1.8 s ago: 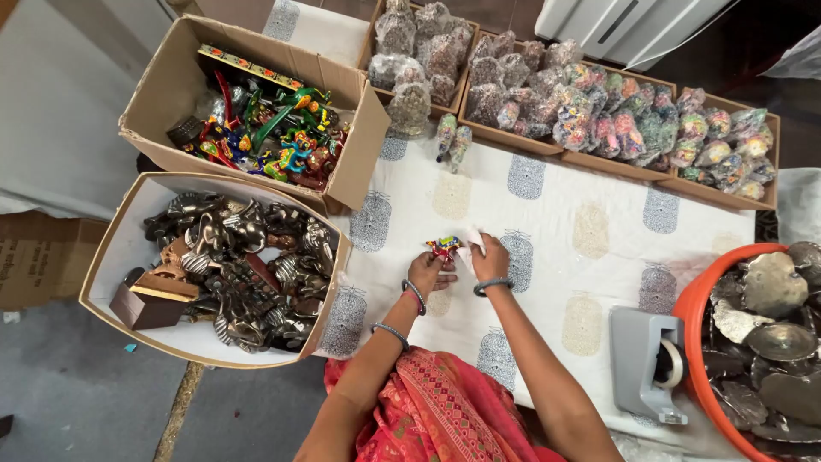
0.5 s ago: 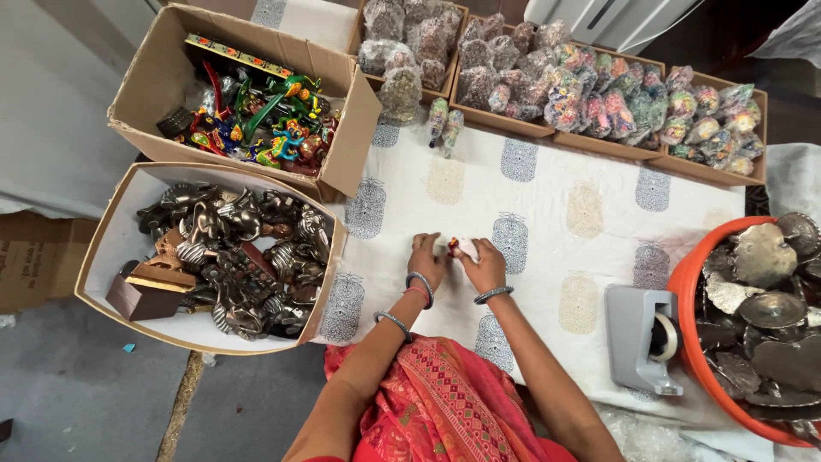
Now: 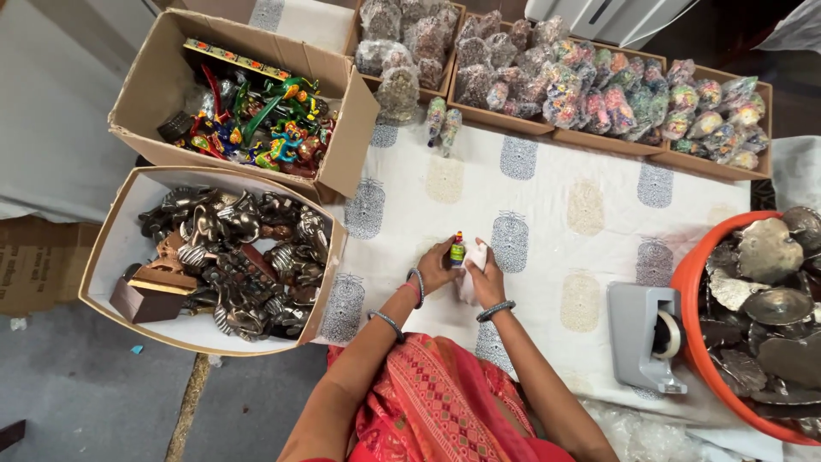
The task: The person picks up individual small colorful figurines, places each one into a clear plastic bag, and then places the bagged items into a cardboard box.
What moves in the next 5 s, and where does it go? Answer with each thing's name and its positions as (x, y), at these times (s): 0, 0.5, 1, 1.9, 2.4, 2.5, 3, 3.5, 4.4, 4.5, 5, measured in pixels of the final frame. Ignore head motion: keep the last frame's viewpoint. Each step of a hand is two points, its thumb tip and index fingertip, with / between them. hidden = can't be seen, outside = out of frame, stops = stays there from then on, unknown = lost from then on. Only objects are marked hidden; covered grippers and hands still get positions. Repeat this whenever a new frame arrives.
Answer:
white wiping cloth: (473, 263) (458, 252) (473, 249) (464, 255) (465, 254) (467, 252) (454, 260) (457, 271) (461, 249) (458, 253) (481, 236)
left hand: (462, 273)/(453, 235) (452, 265)/(449, 236) (456, 269)/(452, 234) (452, 266)/(450, 232) (452, 265)/(451, 233) (451, 263)/(451, 232) (449, 271)/(453, 244) (448, 265)/(455, 235) (450, 271)/(454, 235) (434, 255)/(434, 224) (436, 238)/(439, 228)
right hand: (469, 261)/(477, 239) (459, 264)/(456, 235) (475, 254)/(475, 240) (463, 256)/(461, 236) (466, 257)/(463, 240) (467, 255)/(462, 237) (465, 272)/(456, 242) (465, 283)/(453, 262) (451, 251)/(462, 242) (452, 261)/(458, 245) (473, 238)/(482, 223)

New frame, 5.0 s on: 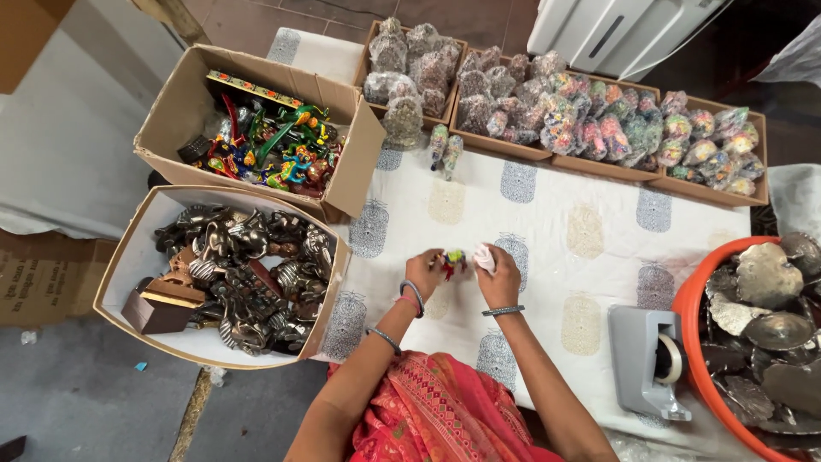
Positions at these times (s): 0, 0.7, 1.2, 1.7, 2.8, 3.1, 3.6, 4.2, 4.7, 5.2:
white wiping cloth: (484, 258) (460, 294) (463, 256) (468, 261) (451, 254) (434, 255) (473, 285) (464, 276) (475, 261) (454, 251)
left hand: (440, 259)/(443, 250) (434, 269)/(435, 261) (447, 273)/(451, 265) (446, 272)/(450, 264) (445, 274)/(449, 267) (440, 280)/(442, 275) stops
right hand: (476, 260)/(484, 245) (461, 301)/(459, 286) (463, 261)/(467, 245) (467, 278)/(479, 253) (459, 262)/(457, 248) (446, 259)/(443, 252) (478, 299)/(477, 279) (466, 294)/(466, 266) (482, 262)/(485, 245) (453, 254)/(457, 253)

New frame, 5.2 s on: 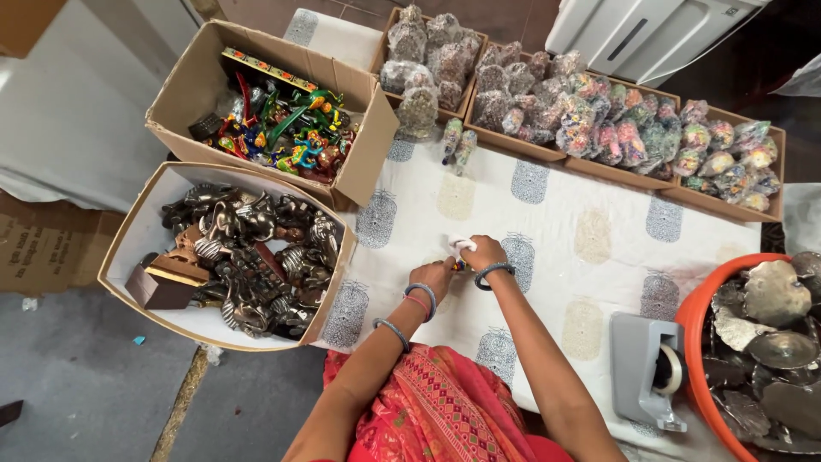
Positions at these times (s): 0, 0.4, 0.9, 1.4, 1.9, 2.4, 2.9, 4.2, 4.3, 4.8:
white wiping cloth: (463, 246) (481, 247) (470, 267) (480, 268) (488, 275) (483, 271) (493, 271) (485, 259) (466, 255) (461, 250)
left hand: (452, 271)/(450, 267) (453, 270)/(451, 267) (448, 271)/(453, 255) (459, 268)/(465, 265) (453, 267)/(456, 265) (469, 284)/(460, 258) (445, 258)/(438, 254) (447, 269)/(446, 258) stops
right hand: (462, 250)/(466, 249) (478, 251)/(480, 249) (470, 279)/(474, 255) (466, 269)/(471, 262) (481, 279)/(493, 269) (473, 275)/(475, 261) (492, 266)/(507, 253) (485, 260)/(493, 249) (471, 257)/(476, 244) (459, 247)/(468, 254)

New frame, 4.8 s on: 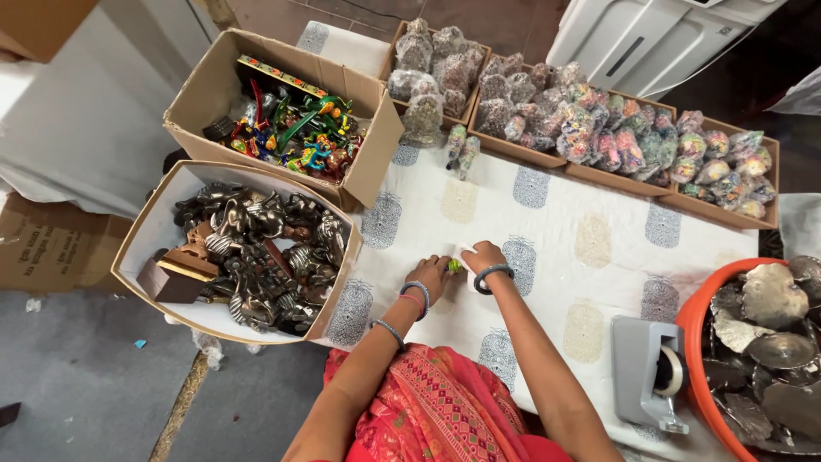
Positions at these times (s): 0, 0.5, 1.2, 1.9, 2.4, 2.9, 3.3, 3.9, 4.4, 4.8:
white wiping cloth: (464, 253) (464, 246) (457, 252) (479, 266) (450, 265) (477, 253) (463, 249) (443, 277) (449, 283) (462, 281)
left hand: (448, 273)/(448, 260) (446, 271)/(446, 261) (443, 261)/(441, 264) (441, 258)/(435, 262) (436, 260)/(436, 261) (445, 270)/(442, 265) (448, 276)/(444, 268) (437, 286)/(444, 267) (439, 279)/(443, 269) (443, 275)/(442, 272)
right hand: (463, 250)/(471, 257) (468, 251)/(477, 251) (460, 263)/(461, 248) (476, 273)/(483, 260) (455, 287)/(455, 260) (480, 265)/(486, 250) (460, 255)/(470, 250) (457, 293)/(446, 271) (460, 303)/(446, 275) (464, 301)/(462, 276)

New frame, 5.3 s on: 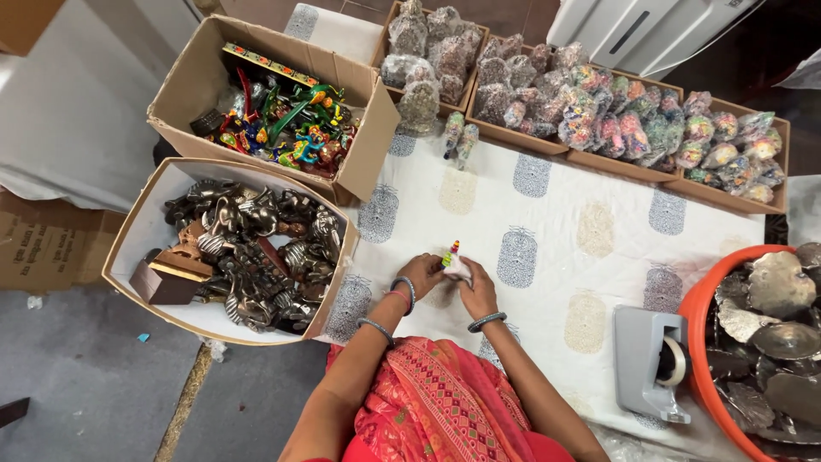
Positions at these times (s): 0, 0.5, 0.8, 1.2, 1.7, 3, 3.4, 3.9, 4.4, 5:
white wiping cloth: (458, 267) (452, 263) (461, 268) (469, 246) (456, 281) (471, 261) (486, 266) (459, 265) (467, 279) (448, 246)
left hand: (444, 275)/(443, 265) (437, 276)/(442, 263) (447, 269)/(461, 247) (444, 257)/(444, 251) (438, 269)/(441, 257) (440, 267)/(442, 258) (439, 260)/(440, 256) stops
right hand: (461, 280)/(463, 255) (454, 274)/(459, 252) (467, 276)/(459, 255) (469, 256)/(476, 235) (466, 299)/(451, 280) (476, 273)/(465, 254) (484, 278)/(480, 262) (461, 282)/(457, 264) (469, 281)/(468, 277) (454, 255)/(450, 240)

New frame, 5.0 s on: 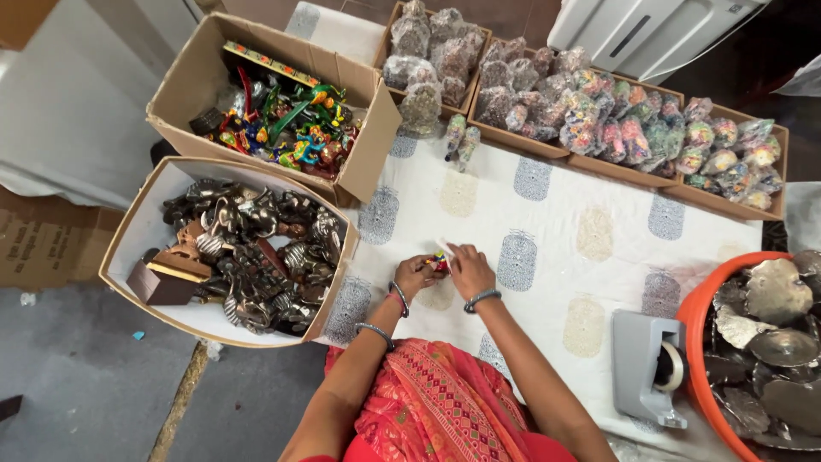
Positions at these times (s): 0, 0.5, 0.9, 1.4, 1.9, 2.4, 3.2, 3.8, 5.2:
small colorful painted animal figurine: (439, 263) (444, 258) (451, 259) (444, 251) (451, 247) stops
white wiping cloth: (445, 249) (448, 269) (458, 290) (464, 247) (467, 247) (467, 265) (465, 258) (463, 279) (464, 262)
left hand: (434, 264)/(437, 258) (431, 261)/(436, 257) (435, 264)/(441, 254) (443, 254)/(447, 244) (442, 250)/(448, 243) (442, 250)/(449, 240) (439, 252)/(448, 243) (445, 260)/(437, 237) (454, 264)/(450, 233)
right hand: (452, 259)/(448, 243) (457, 288)/(439, 271) (472, 299)/(461, 292) (460, 263)/(457, 245) (462, 261)/(458, 240) (469, 282)/(460, 268) (466, 239)/(465, 240) (463, 258)/(473, 261) (468, 257)/(466, 248)

